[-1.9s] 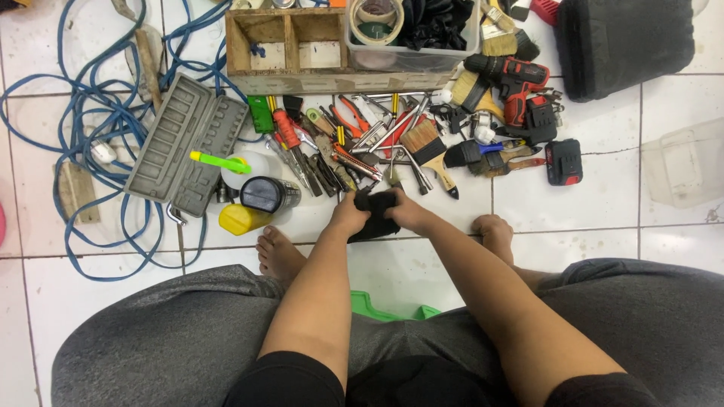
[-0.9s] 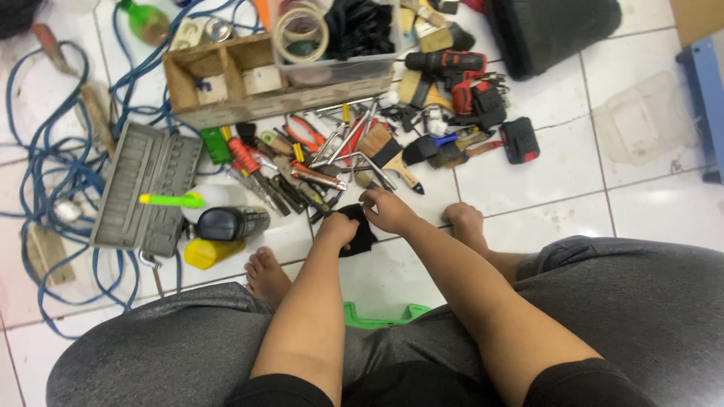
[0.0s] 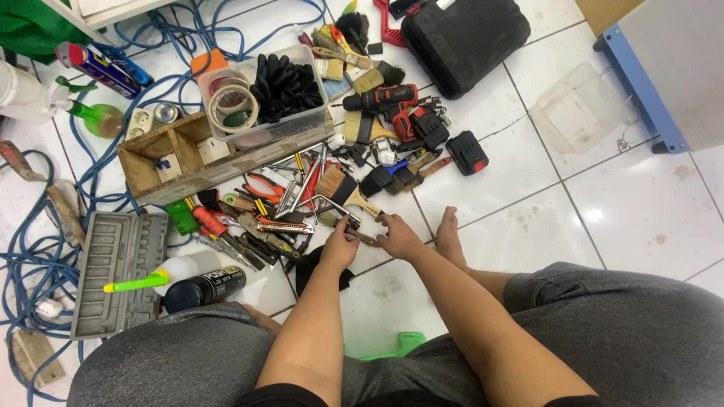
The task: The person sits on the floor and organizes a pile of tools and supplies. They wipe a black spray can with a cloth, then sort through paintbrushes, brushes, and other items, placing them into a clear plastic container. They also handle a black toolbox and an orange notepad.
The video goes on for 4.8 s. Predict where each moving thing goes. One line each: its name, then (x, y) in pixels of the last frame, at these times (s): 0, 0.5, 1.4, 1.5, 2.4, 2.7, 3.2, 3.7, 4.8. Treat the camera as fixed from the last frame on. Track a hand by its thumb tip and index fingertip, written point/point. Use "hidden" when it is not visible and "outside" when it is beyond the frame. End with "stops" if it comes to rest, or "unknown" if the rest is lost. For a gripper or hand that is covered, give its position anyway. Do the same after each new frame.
empty clear plastic container: (580, 109) (580, 109) (580, 109) (580, 109) (528, 120) (523, 116) (468, 116) (372, 165) (299, 200)
left hand: (357, 238)/(348, 218) (369, 212)/(364, 201) (505, 162)/(503, 139) (525, 153)/(526, 127) (487, 153)/(491, 144) (477, 142)/(477, 147) (426, 151)/(428, 162) (345, 213)/(349, 224) (310, 248)/(307, 231)
right hand: (379, 236)/(377, 220) (373, 211)/(374, 197) (539, 169)/(551, 163) (550, 162)/(565, 151) (531, 169)/(528, 166) (527, 161)/(526, 159) (473, 165)/(479, 159) (394, 214)/(402, 198) (338, 240)/(335, 219)

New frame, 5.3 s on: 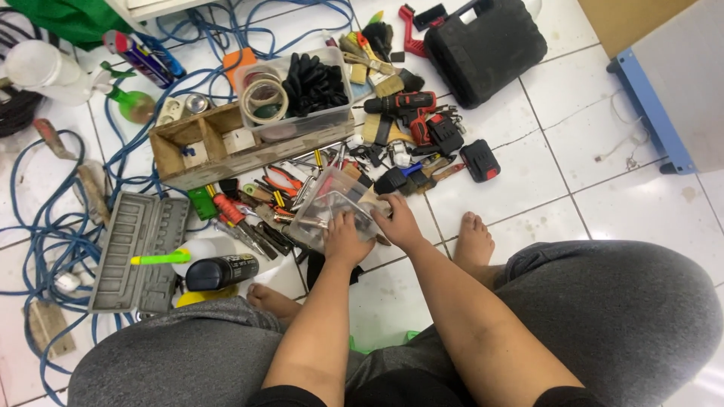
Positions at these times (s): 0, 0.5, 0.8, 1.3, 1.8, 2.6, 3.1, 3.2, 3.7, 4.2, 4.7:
empty clear plastic container: (334, 211) (322, 214) (322, 182) (321, 177) (315, 176) (312, 176) (320, 171) stops
wide yellow paintbrush with black band: (382, 129) (382, 129) (382, 129) (382, 129) (378, 124) (380, 138) (362, 127) (368, 128) (403, 141) (388, 147) (378, 119)
left hand: (373, 238)/(353, 217) (362, 239)/(360, 214) (338, 224)/(348, 212) (348, 217)/(342, 197) (372, 186)/(366, 166) (368, 168)/(364, 156) (363, 148)/(332, 140) (363, 152)/(342, 138) (383, 175)/(382, 147) (354, 146)/(338, 139) (356, 136)/(352, 140)
right hand: (370, 209)/(378, 197) (373, 208)/(379, 191) (367, 205)/(373, 196) (384, 182)/(385, 181) (384, 153)/(389, 129) (399, 151)/(401, 139) (375, 149)/(382, 138) (379, 154)/(389, 142) (402, 166)/(414, 160) (387, 170)/(399, 166) (357, 130)/(367, 143)

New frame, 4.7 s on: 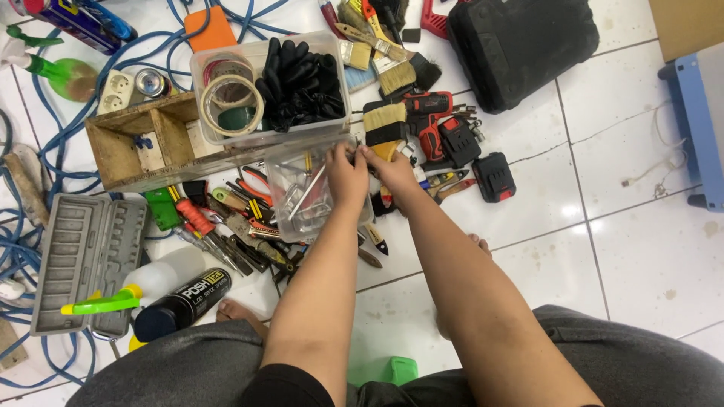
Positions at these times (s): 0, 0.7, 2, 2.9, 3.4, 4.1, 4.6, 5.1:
wide yellow paintbrush with black band: (386, 131) (418, 119) (240, 225) (239, 211) stops
blue-handled black paintbrush: (390, 203) (390, 203) (390, 203) (422, 191) (417, 192) (425, 208) (349, 174) (227, 229)
worn brown paintbrushes: (449, 185) (449, 185) (449, 185) (446, 188) (442, 189) (446, 185) (365, 183) (239, 226)
left hand: (358, 148)/(352, 151) (368, 168)/(348, 145) (254, 225)/(231, 217) (413, 193)/(427, 183) (409, 214)/(408, 189) (437, 218)/(432, 202) (363, 177)/(345, 167) (241, 229)/(216, 231)
right hand: (359, 145)/(370, 155) (390, 133)/(398, 139) (249, 272)/(249, 234) (408, 199)/(415, 199) (429, 196)/(449, 196) (448, 191)/(448, 181) (356, 191)/(343, 171) (235, 255)/(240, 224)

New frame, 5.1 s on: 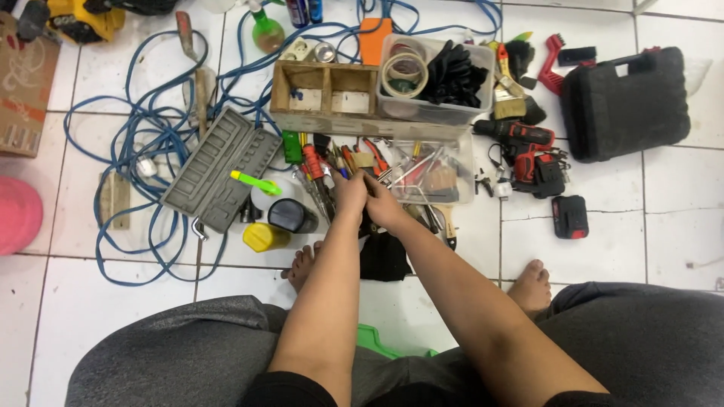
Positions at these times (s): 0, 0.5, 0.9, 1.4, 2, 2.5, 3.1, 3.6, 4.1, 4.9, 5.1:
blue-handled black paintbrush: (343, 173) (346, 169) (344, 165) (345, 145) (346, 171) (346, 184) (341, 182) (341, 182) (341, 182) hidden hidden
worn brown paintbrushes: (358, 172) (365, 171) (364, 173) (374, 140) (366, 172) (367, 169) (370, 165) (370, 165) (370, 165) hidden hidden
left hand: (362, 172)/(333, 172) (360, 174)/(351, 166) (356, 171)/(355, 160) (354, 149)/(358, 147) (358, 166)/(364, 151) (350, 205)/(357, 196) (417, 171)/(421, 168) (510, 144)/(507, 123) (537, 102)/(525, 77) (491, 98)/(495, 57) (498, 97)/(487, 54)
right hand: (355, 188)/(359, 170) (362, 191)/(366, 173) (353, 182)/(361, 167) (372, 161)/(371, 150) (355, 175)/(365, 165) (369, 179)/(380, 161) (418, 168)/(419, 160) (527, 128)/(539, 115) (531, 104)/(543, 86) (496, 117)/(504, 87) (491, 113)/(499, 96)

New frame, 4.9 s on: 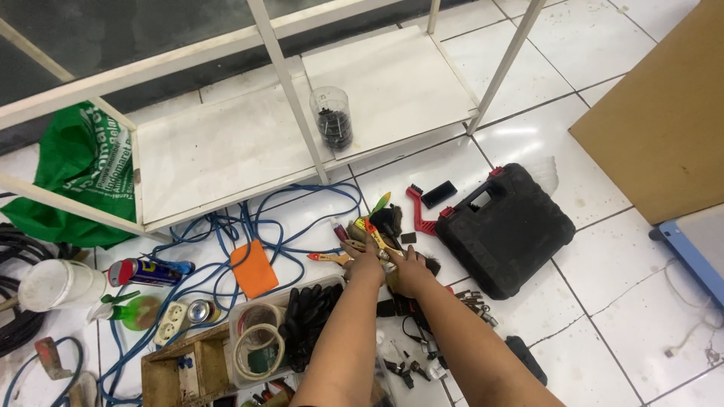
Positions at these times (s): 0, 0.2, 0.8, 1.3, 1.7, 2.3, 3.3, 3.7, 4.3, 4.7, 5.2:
bunch of paintbrushes with wooden and orange-tipped handles: (386, 249) (389, 250) (387, 246) (404, 244) (418, 242) (411, 267) (425, 236) (426, 237) (408, 261) (411, 260) (431, 248)
bunch of paintbrushes with maroon and cream handles: (350, 248) (350, 248) (351, 250) (349, 250) (358, 251) (360, 256) (394, 265) (398, 274) (400, 294) (399, 292) (403, 266)
left hand: (374, 282)/(362, 237) (383, 272)/(357, 232) (396, 267)/(378, 246) (381, 250)/(368, 235) (396, 275)/(373, 247) (384, 269)/(357, 252) (401, 261)/(392, 258) (402, 279)/(396, 266) (408, 282)/(406, 279) (413, 284)/(405, 268) (420, 275)/(400, 240)
right hand: (393, 285)/(389, 250) (388, 281)/(388, 258) (378, 259)/(387, 248) (393, 262)/(399, 251) (412, 254)/(422, 247) (427, 281)/(421, 263) (427, 256)/(437, 239) (430, 261)/(439, 241) (414, 285)/(415, 262) (414, 286)/(414, 262) (412, 262)/(419, 240)

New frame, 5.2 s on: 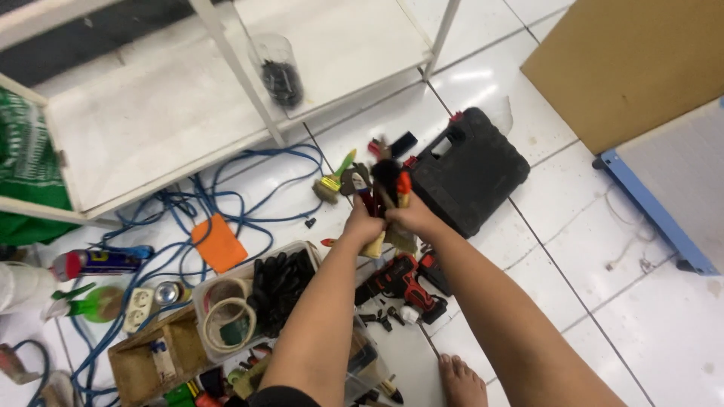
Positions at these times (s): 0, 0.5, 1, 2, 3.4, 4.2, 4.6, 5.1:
bunch of paintbrushes with wooden and orange-tipped handles: (396, 201) (375, 222) (368, 345) outside outside (284, 404) (298, 398) outside
bunch of paintbrushes with maroon and cream handles: (369, 220) (350, 263) (338, 391) outside outside (253, 406) (252, 395) outside
left hand: (387, 227)/(365, 196) (378, 275)/(346, 234) (373, 400)/(330, 342) outside outside outside/(267, 405) outside outside/(268, 394)
right hand: (379, 217)/(384, 195) (366, 243)/(362, 223) (360, 371)/(358, 345) outside outside outside/(272, 399) outside/(292, 389) outside/(289, 400)

